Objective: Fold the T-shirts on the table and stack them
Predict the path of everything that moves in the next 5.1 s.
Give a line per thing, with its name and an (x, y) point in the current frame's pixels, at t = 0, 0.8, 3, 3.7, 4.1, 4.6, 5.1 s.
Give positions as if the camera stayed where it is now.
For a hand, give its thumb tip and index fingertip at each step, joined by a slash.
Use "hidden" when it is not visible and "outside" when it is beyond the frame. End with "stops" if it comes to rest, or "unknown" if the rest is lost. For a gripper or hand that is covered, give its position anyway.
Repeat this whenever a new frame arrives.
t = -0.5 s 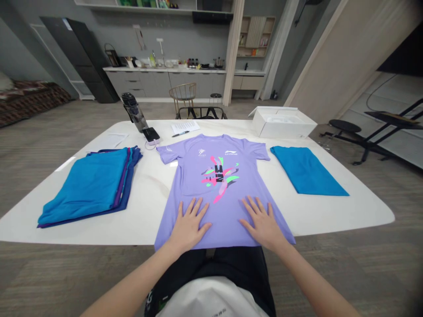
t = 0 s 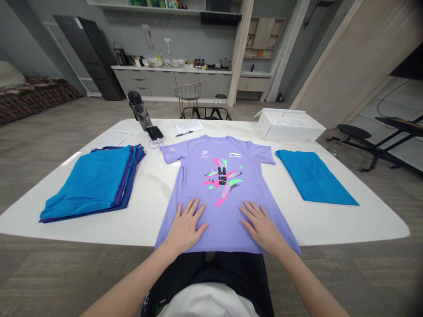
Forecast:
lavender T-shirt with colorful print: (223, 187) (223, 187) (215, 188) (216, 186) (211, 189) (212, 194) (209, 195)
left hand: (206, 224)/(206, 205) (220, 171)/(218, 162) (212, 142)/(209, 146) (208, 138)/(209, 138) (196, 142)/(195, 139) (212, 158)/(214, 152) (225, 185)/(232, 184)
right hand: (244, 222)/(240, 206) (232, 168)/(233, 161) (231, 142)/(227, 139) (231, 135)/(232, 136) (223, 139)/(223, 137) (217, 160)/(216, 159) (239, 197)/(240, 195)

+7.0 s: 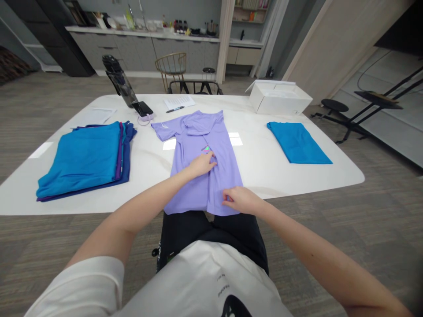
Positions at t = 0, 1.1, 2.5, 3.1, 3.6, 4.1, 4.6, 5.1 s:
lavender T-shirt with colorful print: (202, 164) (201, 161) (203, 162) (204, 157) (202, 152) (206, 161) (206, 159) (209, 155)
left hand: (216, 164)/(216, 157) (216, 195)/(212, 187) (175, 130)/(177, 127) (164, 122)/(163, 122) (170, 97)/(169, 104) (194, 114)/(195, 113) (187, 120)/(194, 120) (200, 111)/(197, 113)
right hand: (225, 203)/(226, 202) (209, 166)/(207, 162) (195, 127)/(194, 127) (184, 116)/(182, 117) (187, 107)/(185, 108) (214, 114)/(214, 120) (205, 120)/(207, 120) (216, 109)/(218, 110)

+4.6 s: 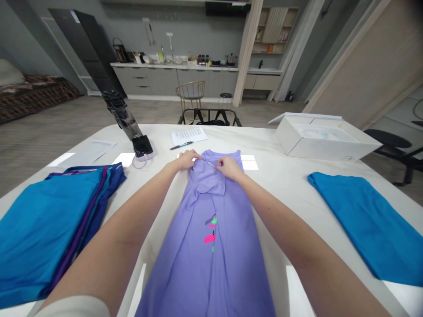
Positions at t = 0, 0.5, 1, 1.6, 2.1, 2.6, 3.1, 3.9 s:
lavender T-shirt with colorful print: (213, 227) (217, 228) (218, 227) (220, 229) (218, 248) (223, 264) (229, 273) (231, 286)
left hand: (192, 164)/(201, 162) (209, 158)/(206, 159) (211, 154)/(209, 155) (211, 156)/(208, 151) (213, 206)/(207, 203) (198, 275)/(195, 261) outside outside
right hand: (216, 166)/(218, 165) (232, 155)/(234, 156) (236, 159)/(237, 159) (240, 166)/(241, 162) (218, 195)/(207, 192) (218, 223)/(212, 217) (215, 264)/(207, 258) outside/(222, 313)

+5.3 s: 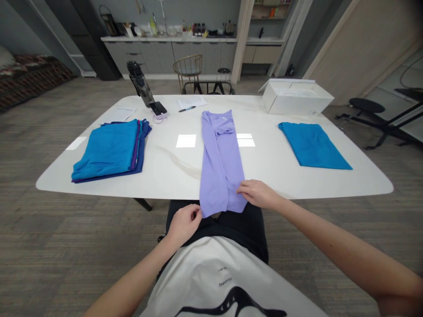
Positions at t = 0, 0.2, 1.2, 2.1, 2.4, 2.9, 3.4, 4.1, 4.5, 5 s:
lavender T-shirt with colorful print: (221, 161) (222, 159) (221, 142) (221, 140) (221, 132) (220, 128) stops
left hand: (200, 209)/(202, 212) (198, 198)/(205, 200) (211, 156)/(213, 152) (213, 138)/(211, 142) (210, 118)/(210, 121) (213, 107)/(213, 108) (210, 114)/(208, 110) (217, 117)/(213, 114) (218, 123)/(219, 119) (216, 129)/(219, 127)
right hand: (241, 192)/(237, 194) (248, 191)/(244, 193) (241, 160)/(236, 156) (232, 142)/(236, 146) (237, 123)/(237, 127) (234, 114)/(234, 118) (229, 112)/(229, 114) (220, 116)/(222, 113) (220, 121)/(219, 118) (223, 127)/(222, 124)

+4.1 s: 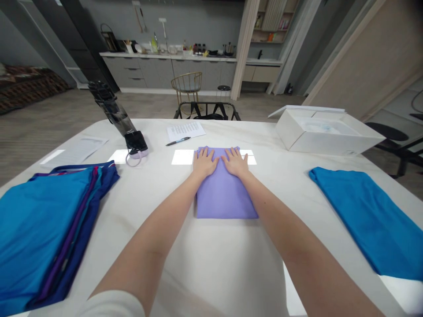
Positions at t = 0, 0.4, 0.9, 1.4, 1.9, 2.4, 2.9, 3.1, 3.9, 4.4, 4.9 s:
lavender T-shirt with colorful print: (223, 183) (223, 183) (223, 183) (223, 183) (223, 183) (222, 188) (227, 233) (227, 264) (227, 241) (295, 278) hidden
left hand: (218, 157)/(213, 150) (220, 169)/(222, 161) (217, 182)/(221, 176) (217, 199)/(220, 184) (219, 214)/(217, 195) (196, 225)/(203, 221) (191, 293)/(200, 292) outside (205, 195)/(200, 191) (293, 199)/(291, 191) unknown
right hand: (222, 156)/(226, 149) (222, 166)/(221, 158) (228, 178)/(225, 169) (231, 192)/(230, 180) (233, 207)/(236, 190) (249, 225)/(249, 217) (269, 294)/(267, 299) outside (237, 192)/(240, 191) (372, 233)/(357, 217) unknown

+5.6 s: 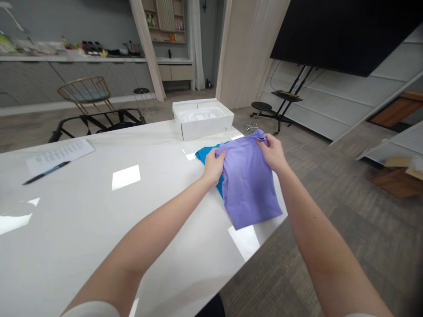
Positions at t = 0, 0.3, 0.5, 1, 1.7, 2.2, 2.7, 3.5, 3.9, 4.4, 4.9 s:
lavender T-shirt with colorful print: (249, 180) (235, 170) (233, 174) (223, 175) stops
blue T-shirt with white print: hidden hidden hidden hidden hidden hidden outside (26, 243) (10, 254) (70, 226) (51, 238)
left hand: (224, 151)/(225, 150) (210, 147)/(210, 145) (207, 152)/(205, 144) (178, 173)/(184, 169) outside unknown
right hand: (256, 140)/(255, 139) (236, 138)/(236, 139) (233, 148)/(236, 142) (198, 167)/(197, 165) (27, 262)/(28, 264) outside outside (118, 228)/(113, 212) (99, 229)/(104, 220) (159, 194)/(155, 189) (83, 222)/(81, 218)

